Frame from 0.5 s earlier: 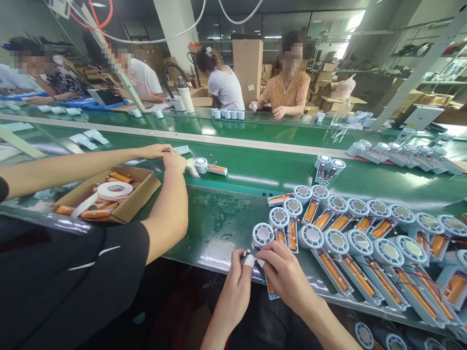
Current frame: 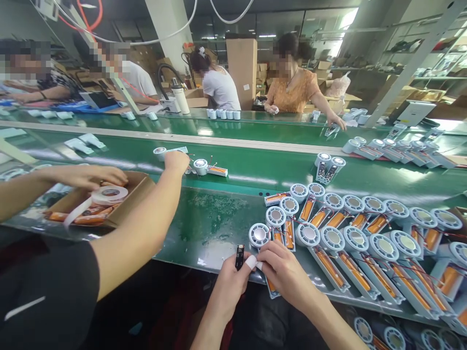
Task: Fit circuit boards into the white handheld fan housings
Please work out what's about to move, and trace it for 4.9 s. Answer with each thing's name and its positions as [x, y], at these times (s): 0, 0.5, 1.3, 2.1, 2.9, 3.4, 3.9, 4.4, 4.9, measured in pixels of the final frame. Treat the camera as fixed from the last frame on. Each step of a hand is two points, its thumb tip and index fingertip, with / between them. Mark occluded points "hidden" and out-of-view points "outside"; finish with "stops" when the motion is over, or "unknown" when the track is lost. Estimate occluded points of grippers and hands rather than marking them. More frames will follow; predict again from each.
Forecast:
left hand: [256, 253]/[251, 267] [253, 262]/[252, 276] [250, 263]/[254, 278] [238, 268]/[242, 256] [237, 274]/[252, 272] [242, 265]/[251, 264] [244, 261]/[247, 269] [242, 261]/[242, 254] [239, 269]/[245, 254]
right hand: [261, 261]/[255, 266] [262, 258]/[253, 262] [261, 256]/[254, 261] [273, 248]/[271, 247] [253, 253]/[245, 249] [253, 254]/[247, 253] [251, 268]/[244, 267] [258, 255]/[250, 254] [255, 254]/[253, 262]

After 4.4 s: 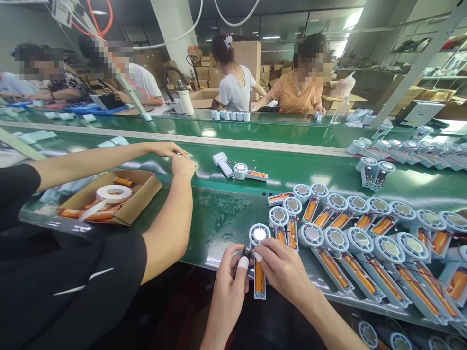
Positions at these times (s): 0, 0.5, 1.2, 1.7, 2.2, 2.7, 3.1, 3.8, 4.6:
black circuit board: [244, 258] [242, 263] [245, 262] [237, 268] [241, 267] [242, 268] [242, 267] [244, 266] [246, 266]
left hand: [245, 259]/[246, 252] [243, 267]/[248, 252] [243, 267]/[250, 253] [246, 262]/[252, 255] [242, 271]/[249, 249] [235, 281]/[258, 260] [238, 272]/[248, 253] [244, 268]/[250, 257] [242, 271]/[251, 256]
right hand: [262, 253]/[253, 252] [258, 252]/[256, 261] [259, 254]/[255, 262] [255, 252]/[249, 261] [271, 268]/[259, 261] [260, 251]/[259, 248] [262, 254]/[251, 252] [265, 258]/[251, 259] [262, 256]/[253, 262]

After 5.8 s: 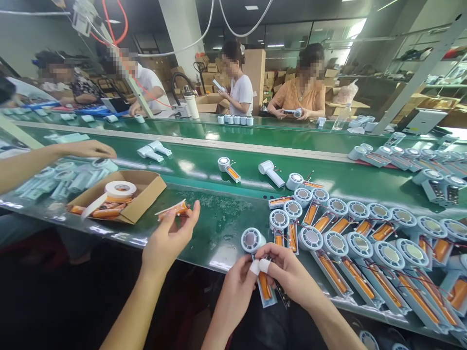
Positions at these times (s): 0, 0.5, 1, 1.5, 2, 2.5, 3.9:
white handheld fan housing with orange battery: [258, 262] [253, 263] [253, 264] [253, 265] [256, 262] [254, 260] [248, 250]
black circuit board: [282, 295] [288, 288] [268, 286] [280, 303] [274, 293] [274, 267] [256, 267]
left hand: [193, 216]/[209, 212] [174, 195]/[189, 188] unknown
right hand: [258, 262]/[258, 261] [266, 255]/[264, 247] [261, 288]/[270, 296] [261, 262]/[267, 299] [264, 257]/[267, 285] [273, 276]/[268, 254] [264, 274]/[255, 245]

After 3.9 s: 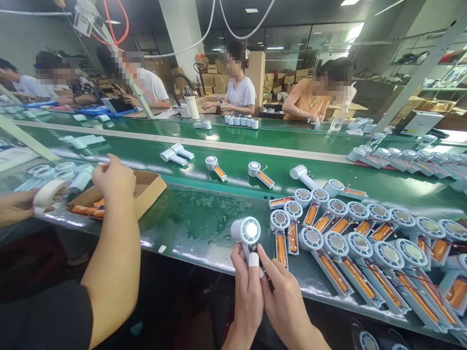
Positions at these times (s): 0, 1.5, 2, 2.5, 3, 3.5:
white handheld fan housing with orange battery: [249, 250] hidden hidden [251, 237] stops
black circuit board: [257, 266] hidden hidden [248, 247] stops
black circuit board: hidden hidden hidden [355, 244] [265, 255] [260, 272]
right hand: [265, 273]/[256, 244] outside outside [363, 247]/[364, 247] [279, 237]/[277, 240] [284, 248]/[280, 256]

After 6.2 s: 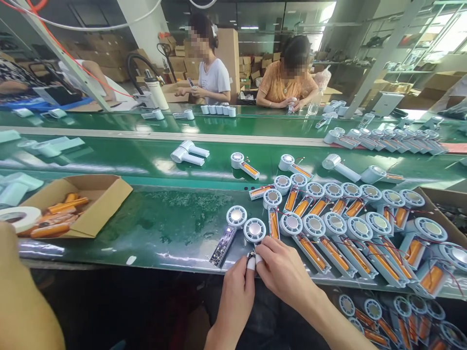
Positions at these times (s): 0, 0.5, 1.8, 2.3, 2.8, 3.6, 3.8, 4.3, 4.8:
black circuit board: [251, 259] [250, 258] [237, 259] [238, 260] [241, 260] [240, 262] [240, 262] [239, 266] [240, 262]
left hand: [251, 263]/[256, 274] [248, 265]/[253, 276] [240, 262]/[242, 251] [238, 262]/[242, 251] [243, 265]/[252, 258] [242, 263]/[243, 250] [242, 264]/[245, 250] [243, 265]/[246, 252] [238, 264]/[249, 251]
right hand: [264, 256]/[259, 263] [261, 256]/[258, 265] [283, 245]/[266, 236] [263, 250]/[252, 248] [259, 257]/[245, 257] [256, 250]/[248, 254] [257, 248]/[250, 252] [258, 250]/[252, 259] [257, 247]/[250, 253]

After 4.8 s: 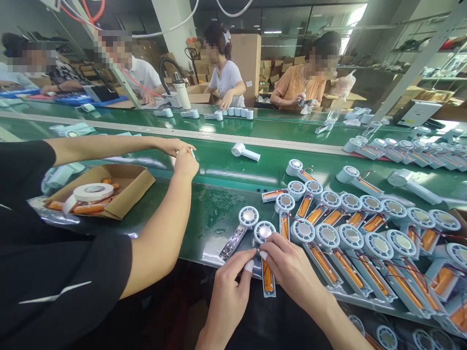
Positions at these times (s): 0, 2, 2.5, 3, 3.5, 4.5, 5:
black circuit board: [250, 261] hidden [253, 259] [251, 260] [249, 262] [243, 270] [246, 268]

